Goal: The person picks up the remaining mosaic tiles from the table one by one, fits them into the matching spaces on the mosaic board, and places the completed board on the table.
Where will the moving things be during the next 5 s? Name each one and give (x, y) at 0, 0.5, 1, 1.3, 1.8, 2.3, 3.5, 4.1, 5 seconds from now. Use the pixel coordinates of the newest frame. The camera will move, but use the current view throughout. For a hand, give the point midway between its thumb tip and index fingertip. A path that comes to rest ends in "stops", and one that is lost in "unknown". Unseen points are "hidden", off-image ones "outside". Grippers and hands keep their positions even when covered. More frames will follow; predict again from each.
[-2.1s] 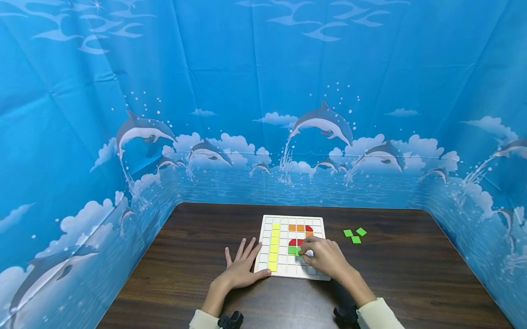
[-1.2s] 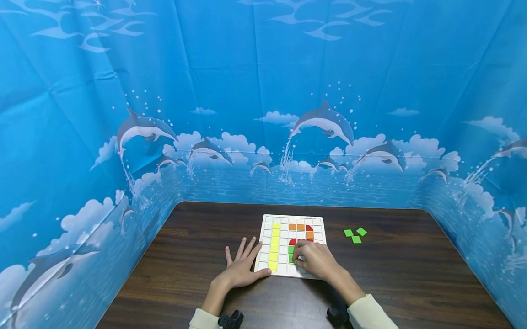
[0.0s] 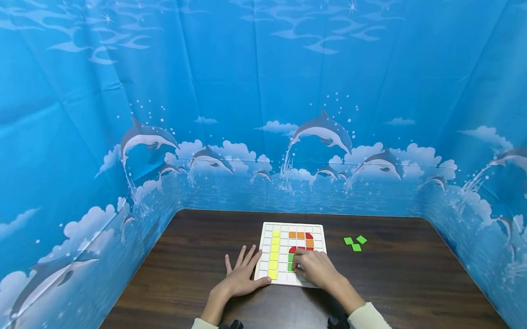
green square tile: (356, 248) (356, 248) (356, 248) (356, 248) (355, 247) (357, 252) (350, 254) (338, 256) (319, 259)
right hand: (288, 271) (305, 261) (337, 251) (349, 250) (352, 255) (353, 257) (347, 260) (334, 261) (316, 263)

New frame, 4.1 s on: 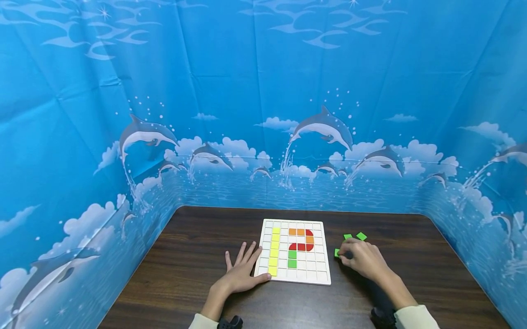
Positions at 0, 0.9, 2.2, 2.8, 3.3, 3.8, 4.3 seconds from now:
green square tile: (338, 253) (319, 255) (291, 268) (291, 272) stops
right hand: (334, 258) (316, 260) (287, 275) (287, 278) (288, 278) (290, 278) (300, 271)

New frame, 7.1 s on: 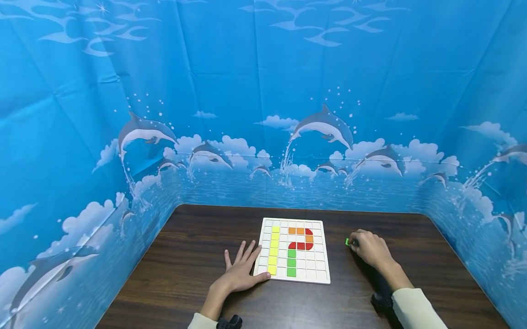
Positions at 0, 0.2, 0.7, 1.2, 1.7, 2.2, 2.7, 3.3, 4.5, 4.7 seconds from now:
green square tile: (348, 242) (348, 242) (347, 243) (346, 244) (341, 246) (335, 249) (329, 251) (320, 254) (301, 273) (299, 272)
right hand: (345, 247) (345, 248) (343, 248) (341, 250) (338, 252) (332, 255) (325, 258) (316, 261) (297, 277) (296, 279)

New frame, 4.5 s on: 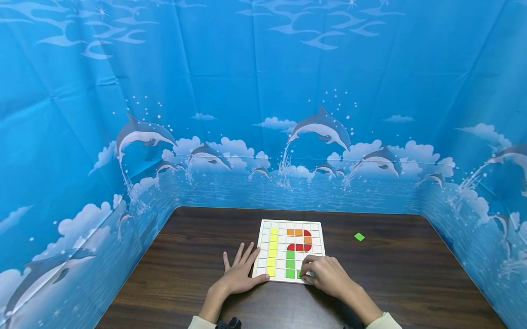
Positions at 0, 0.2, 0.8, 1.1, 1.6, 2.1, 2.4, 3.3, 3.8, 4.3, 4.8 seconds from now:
right hand: (296, 279) (295, 280) (297, 281) (297, 282) (304, 273) (322, 262) (336, 254) (355, 241) stops

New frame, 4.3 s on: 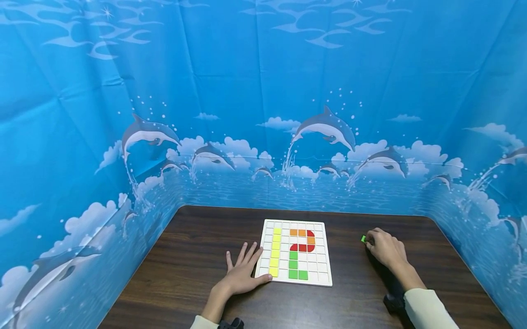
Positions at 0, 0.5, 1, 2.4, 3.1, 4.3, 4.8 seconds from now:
green square tile: (364, 239) (364, 240) (357, 242) (332, 251) (320, 261) (311, 275) (311, 276)
right hand: (361, 244) (360, 245) (355, 247) (330, 258) (318, 266) (309, 283) (309, 283)

